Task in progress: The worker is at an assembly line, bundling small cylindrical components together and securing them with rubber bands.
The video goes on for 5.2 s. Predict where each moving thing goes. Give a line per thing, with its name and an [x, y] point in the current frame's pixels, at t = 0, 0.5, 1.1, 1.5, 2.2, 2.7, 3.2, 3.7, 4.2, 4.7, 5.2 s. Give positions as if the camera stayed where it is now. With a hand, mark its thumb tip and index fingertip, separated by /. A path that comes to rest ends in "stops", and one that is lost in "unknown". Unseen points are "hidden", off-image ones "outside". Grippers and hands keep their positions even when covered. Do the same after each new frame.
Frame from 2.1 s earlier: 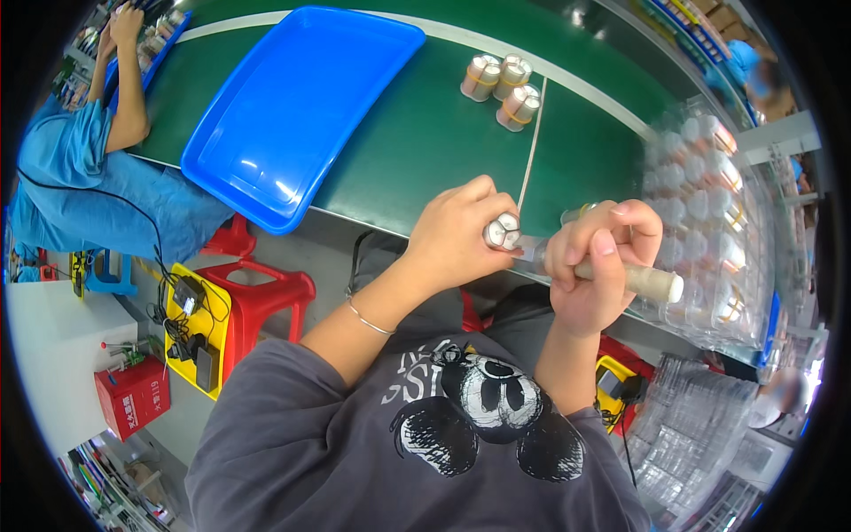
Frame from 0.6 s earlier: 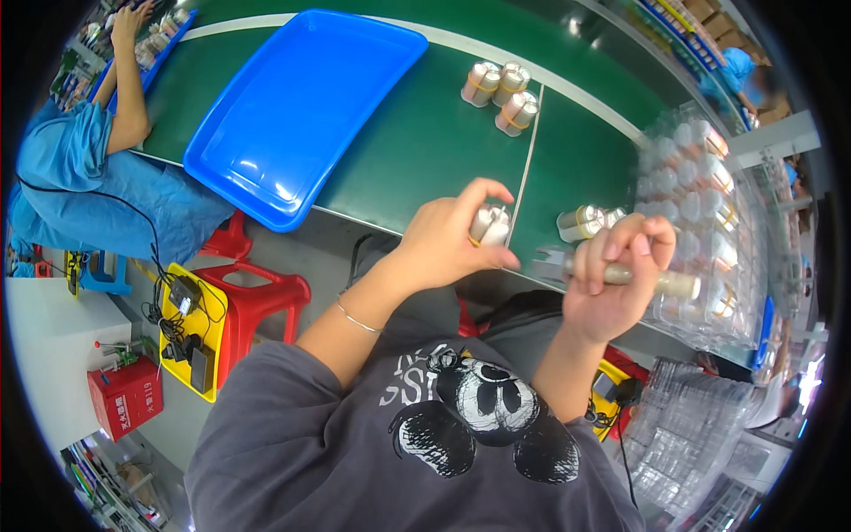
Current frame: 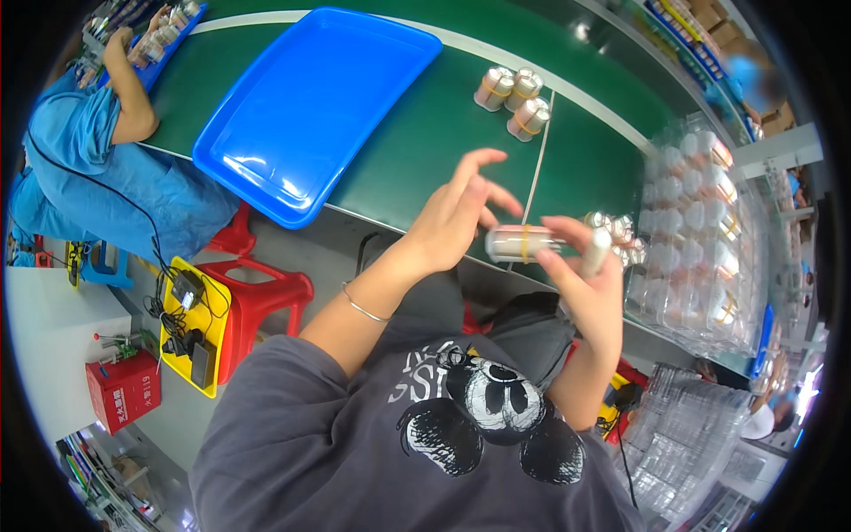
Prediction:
metal wrench with white taped handle: [590, 263] [573, 237] [637, 280] [599, 270] [602, 276] [605, 273] [588, 276] [624, 281] [547, 231] [574, 247] [611, 265]
rubber-banded bundle of tubes: [521, 243] [558, 221] [575, 182] stops
rubber-banded bundle of tubes: [529, 118] [541, 109] [512, 228] [507, 236] [503, 237] [501, 237] [505, 240] [498, 227] [490, 245] [551, 220] [551, 198]
rubber-banded bundle of tubes: [493, 88] [493, 88] [493, 88] [493, 88] [493, 88] [493, 88] [493, 88] [493, 88] [493, 88] [496, 82] [505, 224]
left hand: [478, 176]/[504, 167] [541, 129]/[546, 94] [507, 257]/[516, 214] [503, 259]/[506, 222] [502, 253]/[503, 224] [501, 260]/[517, 218] [504, 249]/[499, 228] [517, 254]/[499, 213] [460, 203]/[502, 193] [507, 98]/[492, 51] [510, 244]/[514, 200]
right hand: [539, 256]/[546, 230] [575, 241]/[569, 201] [665, 257]/[658, 225] [592, 242]/[582, 220] [608, 252]/[595, 229] [616, 245]/[602, 229] [584, 247]/[571, 233] [644, 251]/[635, 229] [510, 227]/[510, 215] [564, 248]/[559, 214] [602, 225]/[607, 193]

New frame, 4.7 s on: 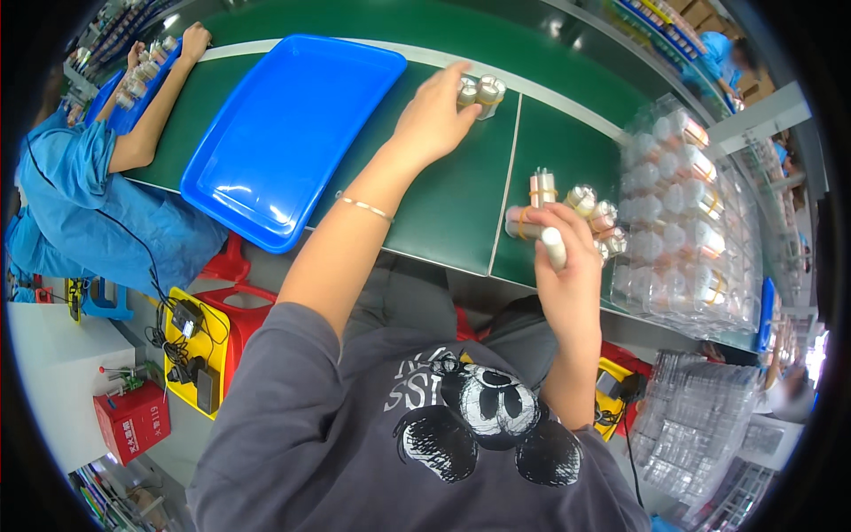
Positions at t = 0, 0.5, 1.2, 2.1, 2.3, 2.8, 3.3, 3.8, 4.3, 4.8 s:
metal wrench with white taped handle: [553, 247] [588, 261] [566, 255] [573, 267] [565, 272] [550, 269] [561, 286] [531, 284] [569, 278] [526, 268]
rubber-banded bundle of tubes: [527, 223] [525, 202] stops
rubber-banded bundle of tubes: [464, 93] [481, 232] [481, 235] [470, 238] [474, 245] [472, 248] [470, 253] [471, 253] [436, 231] [468, 257]
left hand: [477, 108]/[458, 63] [490, 251]/[489, 208] [484, 262]/[492, 221] [480, 265]/[487, 226] [480, 255]/[478, 231] [484, 261]/[489, 225] [473, 262]/[472, 238] [477, 256]/[471, 238] [397, 195]/[464, 192] [439, 215]/[456, 174]
right hand: [544, 249]/[535, 216] [576, 222]/[578, 191] [567, 233]/[547, 217] [585, 235]/[574, 217] [578, 247]/[567, 227] [541, 240]/[526, 228] [574, 266]/[560, 245] [521, 258]/[507, 243] [563, 247]/[545, 231] [481, 263]/[487, 233]

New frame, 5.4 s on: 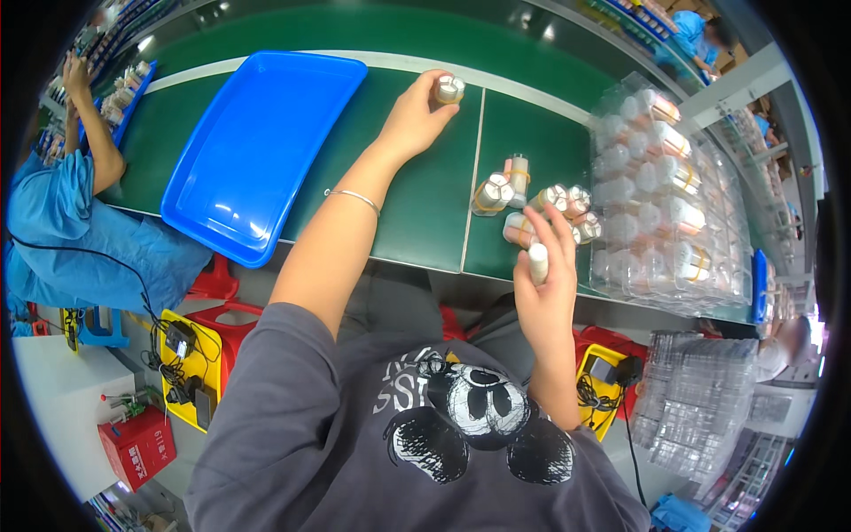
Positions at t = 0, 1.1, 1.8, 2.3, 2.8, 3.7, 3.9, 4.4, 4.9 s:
metal wrench with white taped handle: [539, 263] [542, 259] [532, 268] [552, 265] [518, 275] [509, 241] [498, 239] [569, 309] [590, 366]
rubber-banded bundle of tubes: [447, 92] [458, 238] [458, 246] [455, 246] [455, 248] [432, 240] [438, 244] [520, 266] [564, 303]
left hand: [455, 110]/[445, 78] [458, 261]/[467, 223] [465, 263]/[450, 235] [458, 269]/[459, 228] [461, 256]/[447, 233] [379, 196]/[449, 200] [387, 205]/[444, 195] [448, 224]/[448, 201] [506, 250]/[519, 185]
right hand: [531, 263]/[530, 218] [523, 242]/[511, 234] [519, 253]/[509, 249] [560, 243]/[552, 239] [496, 250]/[487, 251] [468, 233]/[469, 198] [453, 237]/[456, 210] [529, 290]/[546, 282] [571, 322]/[582, 336]

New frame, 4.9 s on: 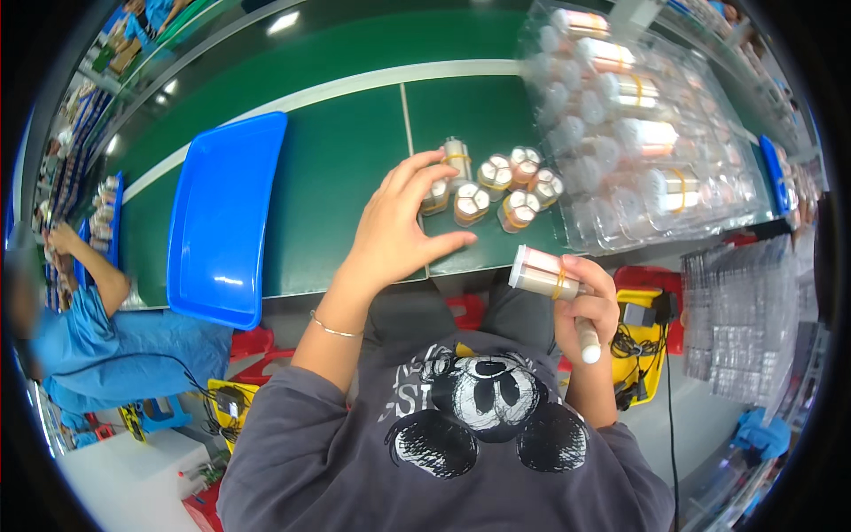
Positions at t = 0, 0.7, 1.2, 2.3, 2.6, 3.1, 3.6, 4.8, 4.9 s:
metal wrench with white taped handle: [586, 335] [655, 331] [740, 264] [757, 163] [691, 115] [742, 285] [668, 326] [656, 344] [651, 341]
rubber-banded bundle of tubes: [456, 160] [456, 160] [456, 160] [456, 160] [443, 170] [447, 169] [435, 151] hidden hidden
rubber-banded bundle of tubes: [433, 196] [424, 197] [535, 62] [688, 105] stops
rubber-banded bundle of tubes: [471, 203] [452, 197] [588, 63] [704, 142] stops
rubber-banded bundle of tubes: [545, 274] [626, 271] [720, 221] [720, 184] stops
rubber-banded bundle of tubes: [495, 174] [495, 174] [495, 174] [495, 174] [495, 174] [495, 174] [484, 151] hidden hidden
left hand: [465, 241]/[451, 172] [455, 213]/[437, 177] [582, 44]/[556, 14] [616, 62]/[594, 25] [457, 167]/[423, 141] [456, 186]/[446, 144] [460, 165]/[448, 133] [643, 25]/[637, 16] [654, 41]/[647, 31]
right hand: [556, 292]/[568, 306] [621, 293]/[655, 303] [740, 229]/[737, 205] [747, 155]/[747, 141] [678, 113]/[682, 100] [732, 239]/[732, 221] [655, 295]/[655, 287] [643, 317]/[641, 311] [637, 317]/[636, 311]

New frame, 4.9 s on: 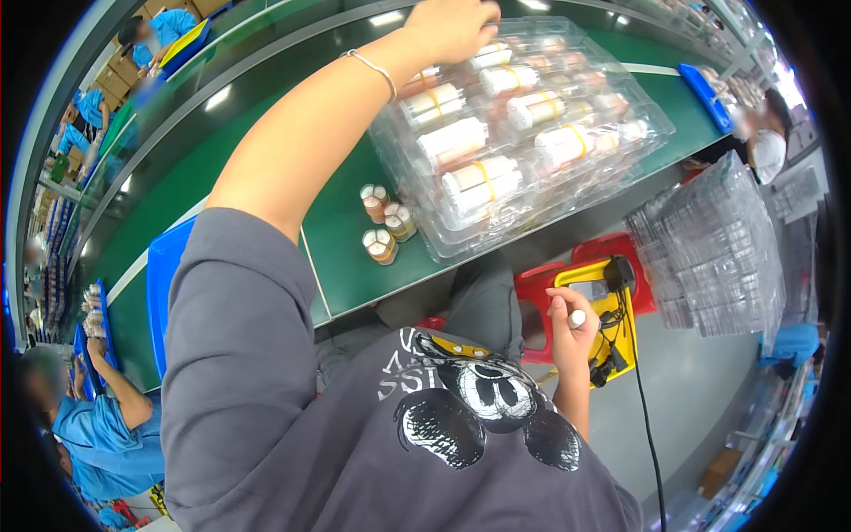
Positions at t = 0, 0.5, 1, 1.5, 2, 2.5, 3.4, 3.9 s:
metal wrench with white taped handle: [576, 318] [555, 309] [497, 309] [503, 313] [505, 307] [515, 317] [543, 315] [535, 319]
rubber-banded bundle of tubes: [376, 202] [376, 202] [374, 210] [357, 211] [260, 181] [585, 41] hidden hidden
rubber-banded bundle of tubes: [399, 221] [399, 221] [395, 210] [380, 211] [306, 171] [594, 78] hidden hidden
rubber-banded bundle of tubes: [380, 246] [380, 246] [379, 229] [352, 225] [263, 211] hidden hidden hidden
left hand: [485, 26]/[480, 18] [366, 211]/[350, 136] [403, 228]/[389, 201] [383, 223]/[370, 206] [305, 189]/[277, 177] [604, 74]/[591, 50] [646, 121]/[610, 97] [621, 123]/[602, 79]
right hand: [552, 299]/[550, 293] [530, 290]/[527, 285] [473, 297]/[470, 290] [484, 304]/[480, 297] [490, 300]/[488, 292] [499, 312]/[499, 303] [529, 307]/[529, 300] [522, 311]/[522, 304]

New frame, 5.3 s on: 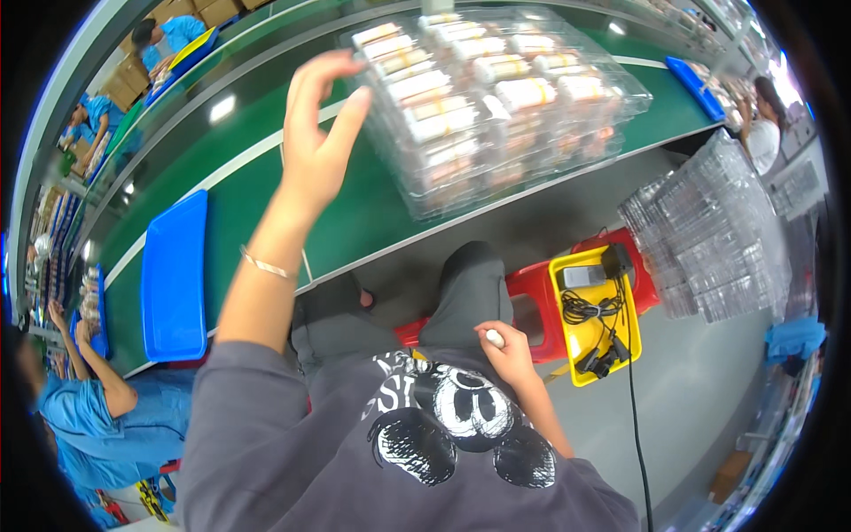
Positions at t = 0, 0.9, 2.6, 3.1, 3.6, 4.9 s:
metal wrench with white taped handle: [495, 338] [522, 183] [362, 212] [356, 208] stops
left hand: [368, 101]/[363, 74] [406, 154]/[410, 139] unknown
right hand: [482, 337]/[480, 328] [464, 184]/[472, 147] [324, 245]/[312, 219] [363, 299]/[339, 302] [454, 282]/[460, 263] [472, 267]/[484, 243]

